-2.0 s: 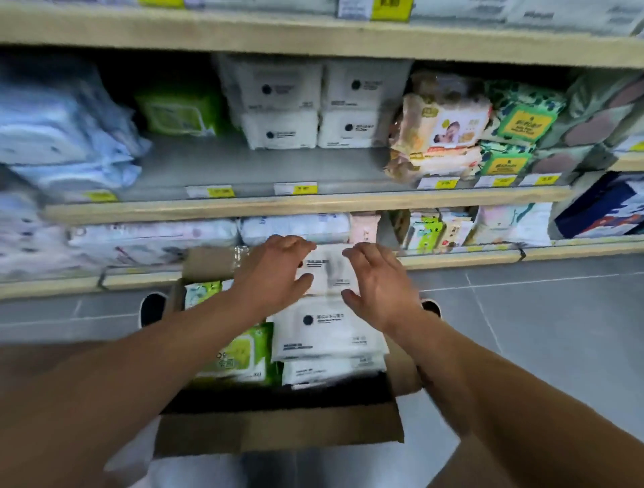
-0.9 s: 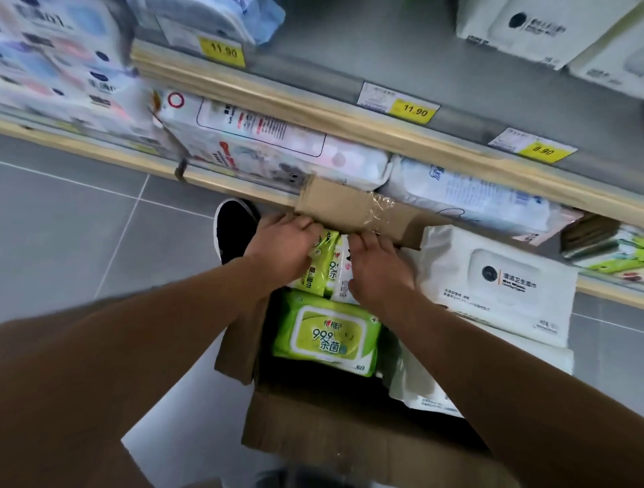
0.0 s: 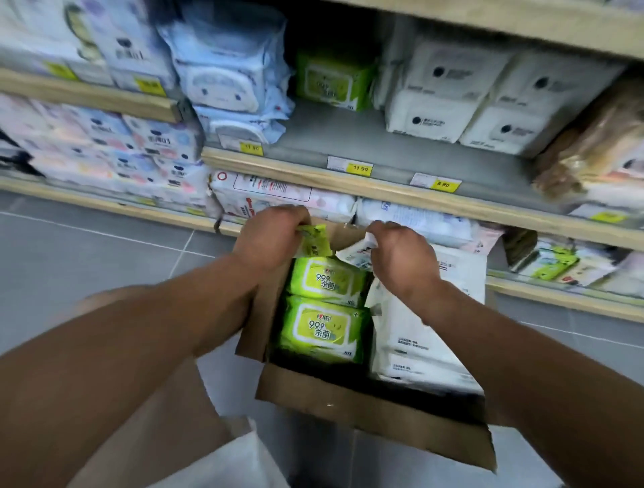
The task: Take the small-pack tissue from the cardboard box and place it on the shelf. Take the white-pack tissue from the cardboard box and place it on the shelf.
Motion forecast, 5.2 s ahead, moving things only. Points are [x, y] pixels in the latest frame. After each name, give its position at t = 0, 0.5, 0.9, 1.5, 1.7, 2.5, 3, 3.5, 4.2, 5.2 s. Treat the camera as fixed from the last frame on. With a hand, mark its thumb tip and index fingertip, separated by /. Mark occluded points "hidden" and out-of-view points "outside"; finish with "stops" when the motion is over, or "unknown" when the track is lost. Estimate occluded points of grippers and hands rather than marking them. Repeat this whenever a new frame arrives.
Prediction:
small green tissue pack: [313, 240] [483, 235] outside [587, 285] [569, 277] [561, 263] [566, 271] [558, 273] stops
small white and blue tissue pack: [357, 252] [542, 261] outside [631, 300] [625, 285] [590, 276] [613, 279] [607, 281] stops
white wet wipes pack: [423, 327] [423, 327] [423, 327] [423, 327] [423, 327] [423, 327] [423, 327] [423, 327] [423, 327] [428, 343]
left hand: [296, 231]/[306, 223] [451, 209]/[464, 203] [607, 235]/[621, 231] [566, 276]/[575, 272] [550, 270]/[556, 266] [546, 260]/[550, 255] [558, 272]/[557, 258] [536, 271]/[537, 242] [388, 320]/[385, 282] [408, 355]/[405, 334]
right hand: [379, 246]/[369, 231] [584, 259]/[565, 240] outside outside [634, 296]/[623, 286] [593, 285]/[596, 270] [584, 306]/[599, 284] [577, 309]/[590, 274] [428, 352]/[433, 313] [432, 355]/[436, 309]

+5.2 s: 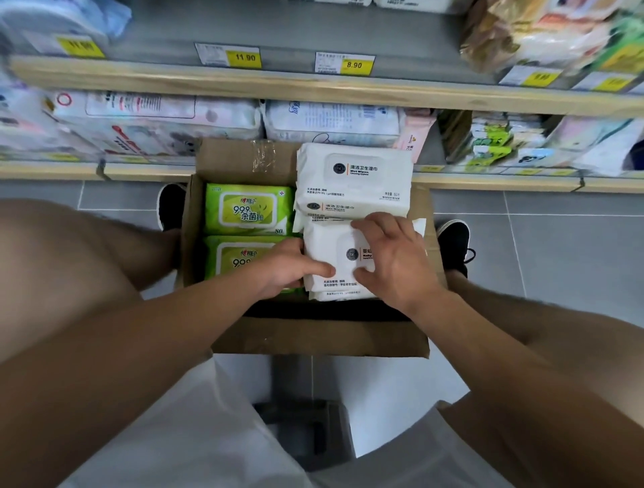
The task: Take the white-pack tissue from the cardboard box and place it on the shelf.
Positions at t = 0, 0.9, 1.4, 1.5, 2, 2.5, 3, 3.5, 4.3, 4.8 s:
white wet wipes pack: [357, 257] [378, 251] [379, 259] [379, 260] [381, 252] [381, 204] [426, 46] outside [433, 0] [432, 8]
white wet wipes pack: [354, 177] [360, 177] [343, 197] [337, 198] [316, 200] [259, 136] [271, 46] [291, 16] [302, 21] outside
left hand: [333, 275]/[331, 254] [344, 191]/[347, 148] [353, 210]/[351, 175] [348, 208]/[348, 174] [338, 216]/[318, 176] [273, 165]/[237, 104] [287, 73]/[244, 2] [304, 48]/outside [317, 51]/outside [340, 24]/outside
right hand: [355, 270]/[356, 221] [373, 276]/[370, 208] [376, 279]/[368, 214] [375, 281]/[367, 215] [374, 275]/[366, 210] [360, 223]/[407, 158] [400, 64]/outside [402, 6]/outside [446, 18]/outside [433, 57]/outside

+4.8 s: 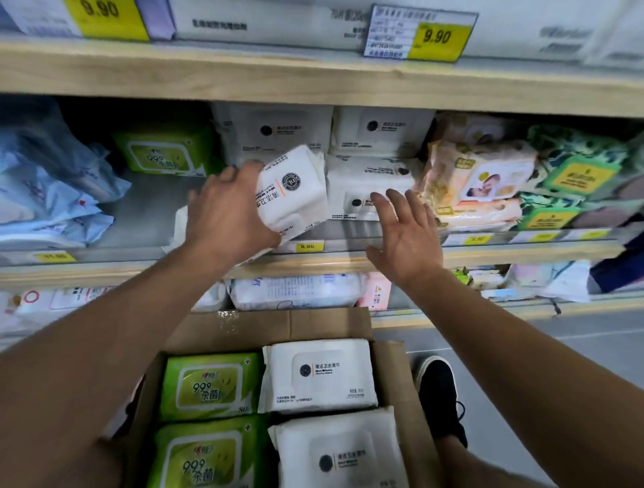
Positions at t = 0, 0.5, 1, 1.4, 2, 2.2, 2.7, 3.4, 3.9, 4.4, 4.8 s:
white wet wipes pack: [262, 201] [280, 183] [277, 183] [286, 195] stops
white wet wipes pack: [340, 453] [340, 453] [340, 453] [340, 453] [340, 453] [336, 446] [345, 472] [344, 485] outside [350, 467] [380, 336]
white wet wipes pack: [319, 375] [319, 375] [319, 375] [319, 375] [319, 375] [319, 375] [319, 375] [325, 376] [324, 408] [282, 377] [215, 307]
left hand: [281, 237]/[259, 174] [293, 212]/[293, 160] [298, 207]/[301, 161] [294, 295]/[291, 243] [294, 481]/[294, 408] outside/[291, 411] outside/[300, 450] [311, 393]/[306, 337] [322, 447]/[315, 375] [282, 414]/[271, 336] [225, 345]/[194, 269]
right hand: [372, 243]/[378, 189] [362, 234]/[371, 182] [356, 246]/[363, 193] [341, 345]/[345, 284] outside/[333, 416] outside/[333, 425] outside/[337, 419] outside/[331, 453] outside/[329, 443] outside/[339, 432] [363, 381]/[387, 313]

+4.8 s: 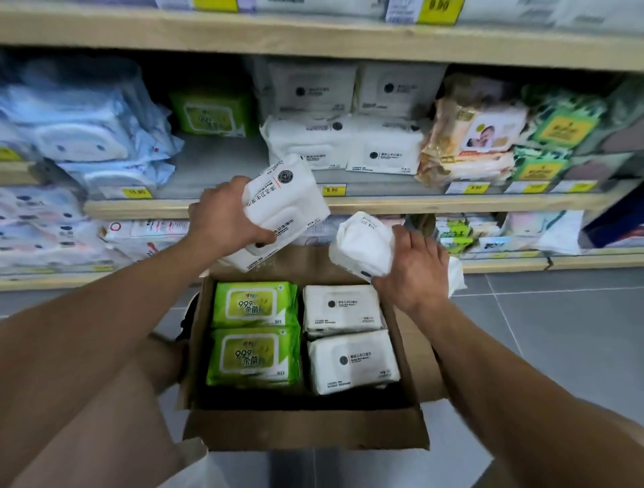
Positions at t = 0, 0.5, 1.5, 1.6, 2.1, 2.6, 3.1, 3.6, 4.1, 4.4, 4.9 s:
white wet wipes pack: [390, 254] [402, 124] [397, 107] [400, 105] stops
white wet wipes pack: [272, 211] [286, 164] [278, 123] [286, 111] [314, 109] [303, 106] stops
white wet wipes pack: [352, 361] [352, 361] [352, 361] [352, 361] [352, 361] [352, 361] [352, 361] [352, 361] [352, 361] [350, 373] [350, 392]
left hand: [279, 239]/[254, 189] [289, 187]/[265, 141] [294, 150]/[269, 104] [297, 139]/[276, 86] [315, 123]/[314, 76] [309, 98]/[330, 61] [314, 121]/[327, 68] [324, 257]/[323, 219] [331, 353]/[331, 315] [335, 381]/[328, 332] [330, 376]/[335, 358]
right hand: [377, 277]/[396, 228] [391, 150]/[410, 98] [384, 145]/[389, 86] [383, 152]/[387, 97] [377, 172]/[389, 124] [367, 184]/[377, 140] [357, 205]/[357, 162] [351, 294]/[354, 252] [362, 361]/[357, 320] [362, 365]/[356, 325] [364, 395]/[344, 342]

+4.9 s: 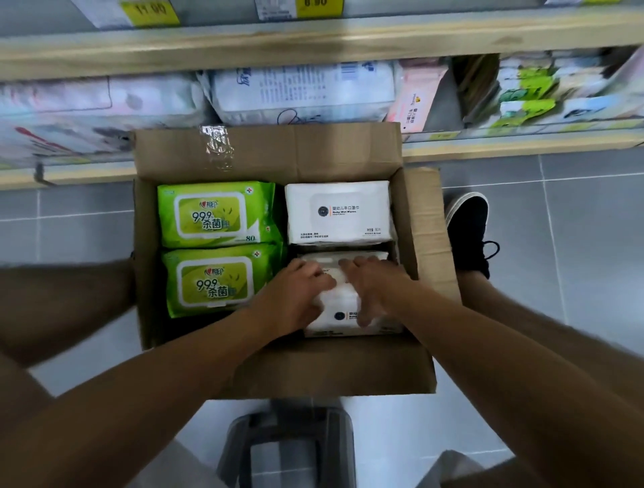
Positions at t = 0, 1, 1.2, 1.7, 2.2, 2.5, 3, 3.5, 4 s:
white wet wipes pack: [347, 297] [347, 300] [353, 295] [373, 252] [408, 132] outside outside outside outside
white wet wipes pack: [338, 212] [345, 236] [329, 231] [242, 169] [140, 76] [145, 2] outside outside outside
left hand: [321, 306]/[327, 283] [339, 270]/[338, 215] [326, 263]/[321, 201] [250, 223]/[209, 118] [149, 149]/outside [158, 76]/outside [172, 8]/outside outside outside
right hand: [362, 324]/[341, 258] [358, 319]/[341, 263] [358, 323]/[343, 264] [364, 320]/[370, 235] [405, 201]/[464, 64] [451, 37]/outside outside outside outside

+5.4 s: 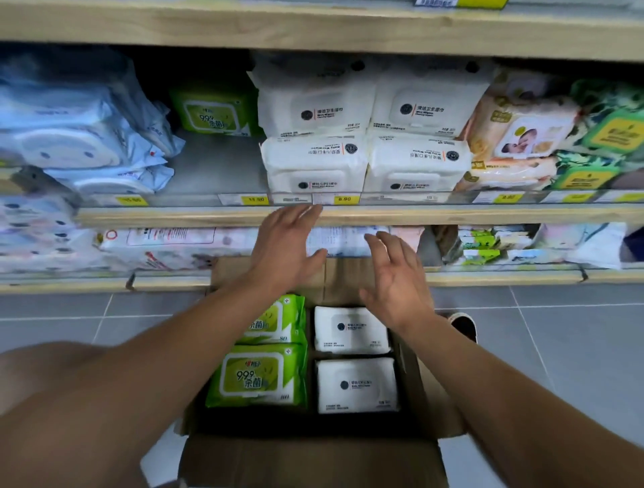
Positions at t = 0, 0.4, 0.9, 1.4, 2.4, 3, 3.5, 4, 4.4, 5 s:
white wet wipes pack: [356, 384] [356, 384] [359, 386] [354, 399] [356, 421] [357, 403] [368, 380] [398, 333] [408, 253] [425, 119]
white wet wipes pack: [351, 329] [351, 329] [351, 329] [351, 329] [351, 346] [355, 334] [321, 300] [254, 277] [237, 234] [275, 156]
left hand: [324, 251]/[315, 210] [330, 347]/[328, 306] [343, 392]/[342, 348] [334, 393]/[343, 374] [349, 359]/[335, 329] [351, 356]/[343, 320] [318, 335]/[314, 269] [256, 321]/[235, 240] [241, 274]/[213, 190] [279, 193]/[257, 127]
right hand: [360, 289]/[370, 234] [363, 372]/[368, 321] [366, 394]/[366, 352] [366, 404]/[358, 359] [377, 434]/[358, 386] [366, 416]/[355, 367] [373, 418]/[365, 349] [391, 383]/[405, 308] [406, 295]/[433, 221] [437, 132]/[432, 87]

